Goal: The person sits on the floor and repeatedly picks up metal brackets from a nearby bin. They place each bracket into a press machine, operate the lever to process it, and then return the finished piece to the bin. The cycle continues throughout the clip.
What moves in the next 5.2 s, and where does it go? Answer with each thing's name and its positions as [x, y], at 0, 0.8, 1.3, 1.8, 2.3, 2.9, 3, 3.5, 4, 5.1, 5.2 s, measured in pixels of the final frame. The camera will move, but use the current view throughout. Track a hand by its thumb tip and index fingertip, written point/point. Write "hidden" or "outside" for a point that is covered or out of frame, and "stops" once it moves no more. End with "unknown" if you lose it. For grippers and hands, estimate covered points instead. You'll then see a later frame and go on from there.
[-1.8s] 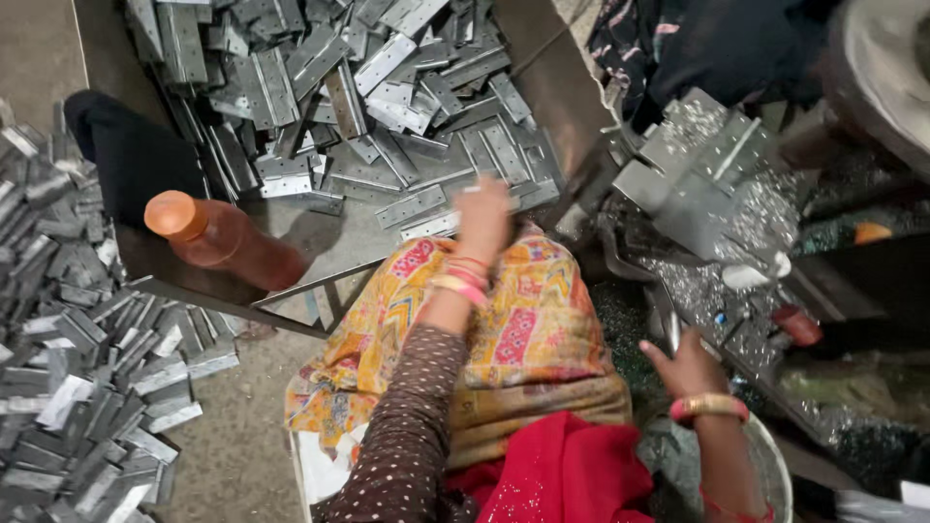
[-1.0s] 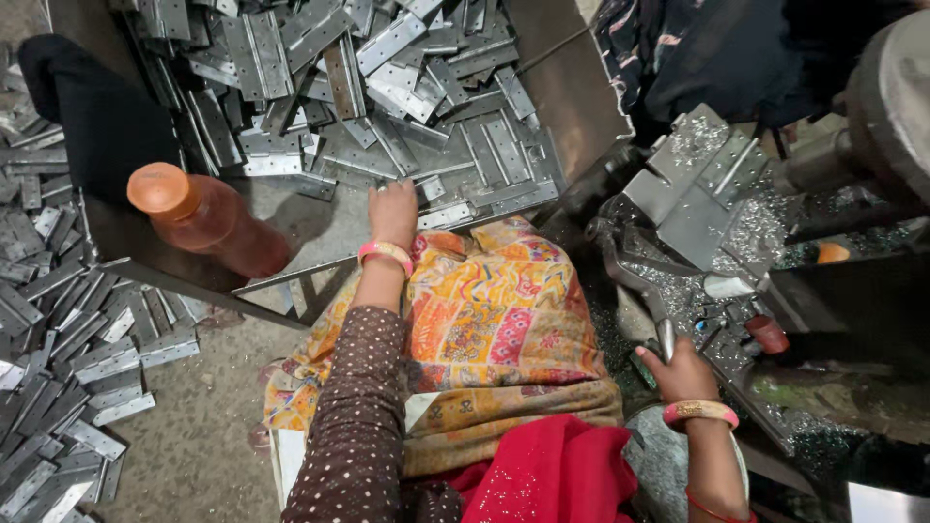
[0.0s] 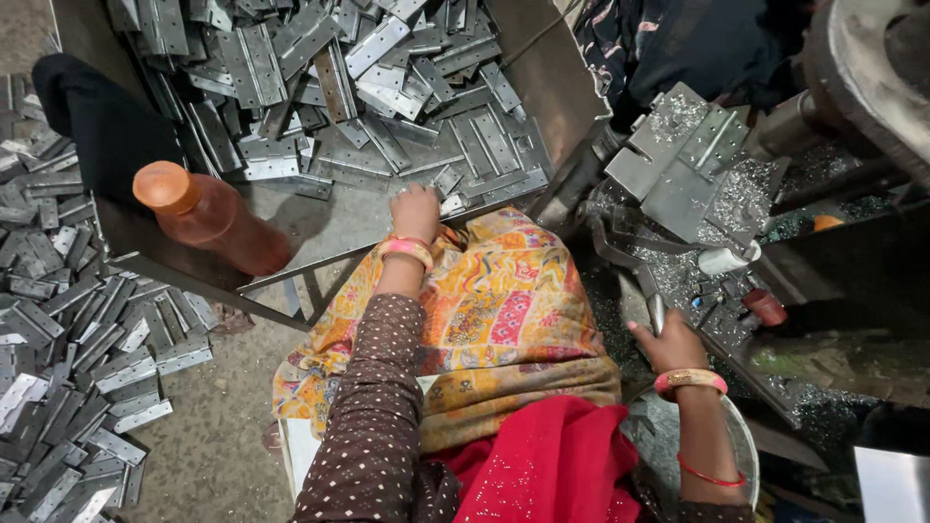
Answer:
metal press lever: [655, 311] [638, 331] [638, 329] [620, 347] [639, 338] [639, 336] [625, 344] [638, 334] [650, 338] [661, 350] [658, 346]
steel hinge bracket: [440, 186] [490, 216] [690, 236] [696, 208] [689, 193] [703, 188] [706, 185] [704, 170] [706, 184] [673, 249] [679, 248]
left hand: [432, 206]/[430, 194] [455, 215]/[447, 183] [656, 288]/[657, 262] [664, 255]/[664, 234] [666, 234]/[665, 227] [675, 239]/[675, 234] [678, 237]/[676, 232] [683, 212]/[677, 211] [678, 241]/[671, 235] [665, 258]/[648, 222] [675, 275]/[650, 232]
right hand: [632, 325]/[665, 328] [616, 343]/[650, 338] [616, 356]/[650, 352] [605, 367]/[634, 357] [617, 357]/[650, 350] [618, 357]/[651, 354] [612, 364]/[638, 364] [620, 359]/[649, 356] [635, 355]/[662, 355] [671, 365]/[720, 362] [670, 364]/[719, 361]

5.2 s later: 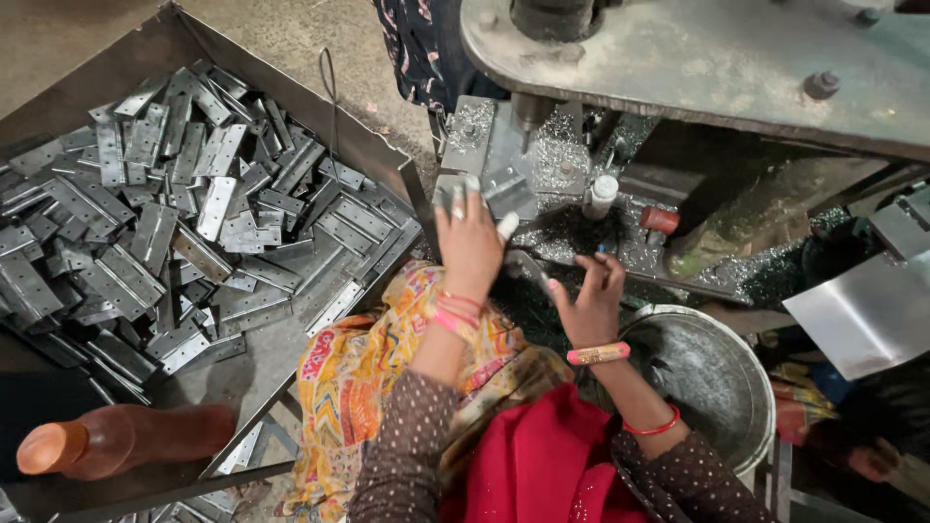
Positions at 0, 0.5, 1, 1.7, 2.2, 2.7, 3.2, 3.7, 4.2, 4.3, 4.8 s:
metal press lever: [536, 275] [535, 276] [531, 273] [537, 278] [537, 274] [538, 288] [539, 296] [561, 261] [585, 259] [586, 262] [566, 264]
steel hinge bracket: [501, 193] [492, 184] [508, 175] [503, 155] [505, 146] [507, 137] [509, 130] [515, 109] stops
steel hinge bracket: [215, 208] [215, 208] [215, 208] [215, 208] [215, 208] [215, 208] [215, 208] [215, 208] [210, 179] [218, 195] [275, 225]
left hand: [508, 215]/[473, 194] [493, 211]/[473, 195] [511, 201]/[504, 188] [501, 197]/[498, 188] [503, 204]/[501, 199] [505, 201]/[502, 193] [503, 180]/[504, 171] [347, 246]/[332, 226] [220, 183]/[205, 169] [236, 200]/[231, 193] [299, 236]/[289, 238]
right hand: [554, 283]/[584, 259] [549, 285]/[576, 261] [541, 287]/[569, 263] [532, 309]/[559, 293] [532, 311]/[560, 291] [534, 315]/[559, 297] [529, 318]/[553, 296] [543, 281]/[566, 255] [572, 283]/[587, 251] [573, 285]/[591, 258] [553, 286]/[581, 274]

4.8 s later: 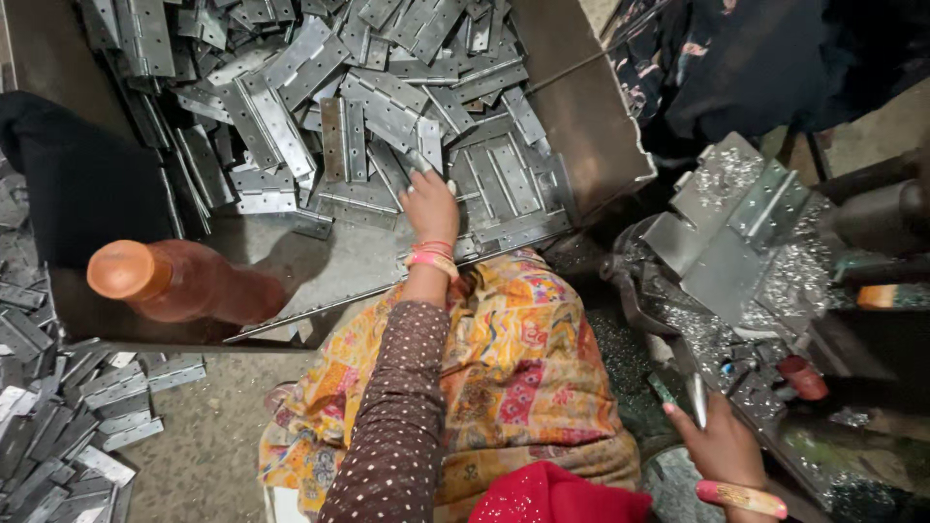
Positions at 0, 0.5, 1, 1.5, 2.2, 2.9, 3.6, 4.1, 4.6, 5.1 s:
metal press lever: [697, 395] [697, 395] [671, 398] [671, 398] [668, 393] [663, 395] [643, 408] [661, 408] [654, 401] [696, 436]
steel hinge bracket: [427, 151] [427, 162] [710, 293] [760, 299] [761, 285] [767, 269] [777, 253] [785, 269] [757, 280] [766, 379]
left hand: [441, 176]/[429, 171] [417, 172]/[394, 148] [661, 296]/[663, 259] [712, 335]/[711, 311] [700, 322]/[701, 304] [717, 308]/[715, 298] [735, 281]/[724, 270] [727, 289]/[722, 274] [710, 291]/[703, 274] [696, 367]/[706, 349]
right hand: [671, 409]/[703, 413] [670, 410]/[706, 402] [645, 419]/[686, 418] [642, 425]/[681, 426] [637, 422]/[678, 418] [635, 423]/[671, 415] [630, 430]/[663, 421] [637, 432]/[670, 428] [630, 426]/[647, 423] [710, 434]/[770, 444]

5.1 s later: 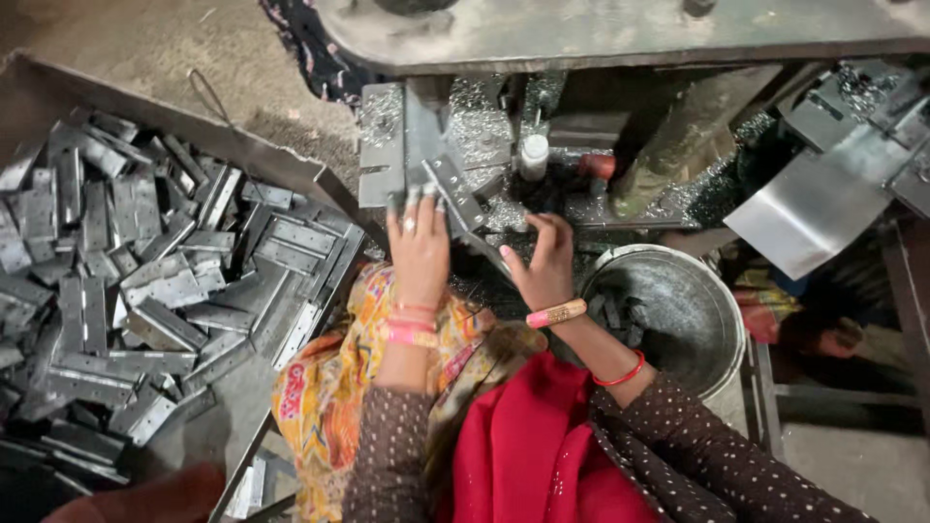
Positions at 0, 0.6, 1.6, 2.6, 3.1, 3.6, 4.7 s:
metal press lever: [496, 260] [488, 253] [487, 255] [501, 278] [498, 265] [496, 255] [522, 235]
steel hinge bracket: [452, 193] [418, 169] [422, 152] [420, 137] [421, 123] [416, 122] [416, 97]
steel hinge bracket: [174, 291] [174, 291] [174, 291] [174, 291] [174, 291] [174, 291] [176, 270]
left hand: [440, 224]/[434, 208] [438, 176]/[430, 168] [442, 198]/[428, 188] [434, 185]/[424, 175] [436, 175]/[430, 170] [424, 169]/[424, 168] [208, 261]/[196, 253]
right hand: [504, 250]/[531, 220] [503, 255]/[527, 222] [500, 254]/[517, 226] [500, 300]/[517, 276] [494, 294]/[514, 267] [494, 286]/[516, 261] [516, 263]/[538, 235]

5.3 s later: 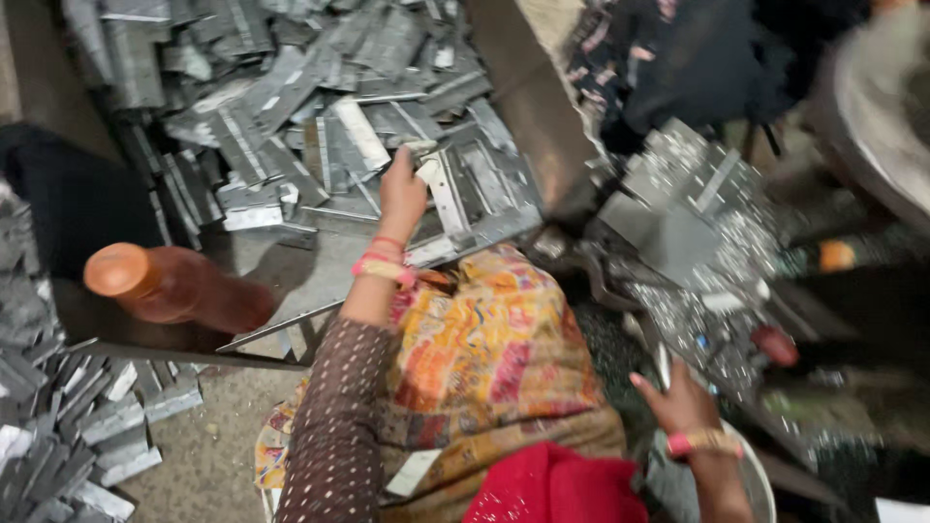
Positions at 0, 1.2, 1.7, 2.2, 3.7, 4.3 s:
metal press lever: [664, 365] [647, 351] [651, 348] [635, 366] [657, 344] [653, 357]
steel hinge bracket: [443, 193] [746, 272] [739, 258] [736, 258] [732, 229] [735, 225]
left hand: [435, 164]/[432, 146] [675, 306]/[659, 285] [667, 297]/[659, 279] [662, 296]/[659, 280] [663, 253]/[659, 254] [678, 239]/[670, 235]
right hand: [637, 378]/[673, 366] [622, 387]/[662, 377] [626, 381]/[668, 373] [616, 394]/[649, 385] [631, 375]/[668, 369] [628, 385]/[663, 376]

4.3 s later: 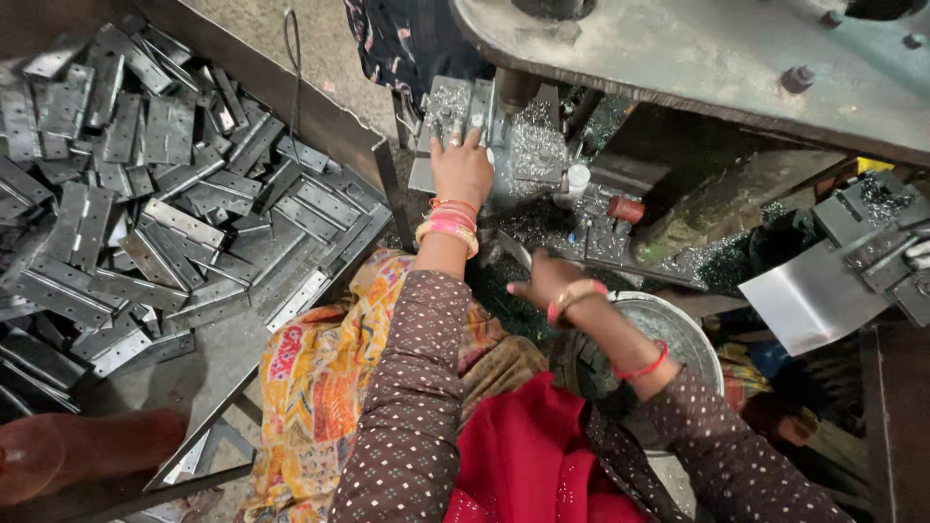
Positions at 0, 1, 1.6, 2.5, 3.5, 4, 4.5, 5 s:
metal press lever: [520, 257] [530, 255] [533, 257] [530, 254] [520, 283] [520, 262] [521, 262] [533, 279]
steel hinge bracket: [484, 119] [497, 153] [505, 184] [489, 156] [489, 130] [489, 125] [486, 115] [477, 101]
left hand: [482, 155]/[480, 156] [489, 209]/[485, 201] [500, 192]/[488, 182] [496, 194]/[485, 187] [488, 174]/[486, 171] [490, 171]/[490, 164] [488, 172]/[489, 169] [493, 176]/[488, 175]
right hand: [512, 290]/[538, 268] [529, 242]/[561, 211] [554, 230]/[592, 204] [536, 235]/[565, 211] [518, 306]/[537, 290] [516, 295]/[541, 271] [515, 295]/[539, 269] [524, 306]/[545, 286]

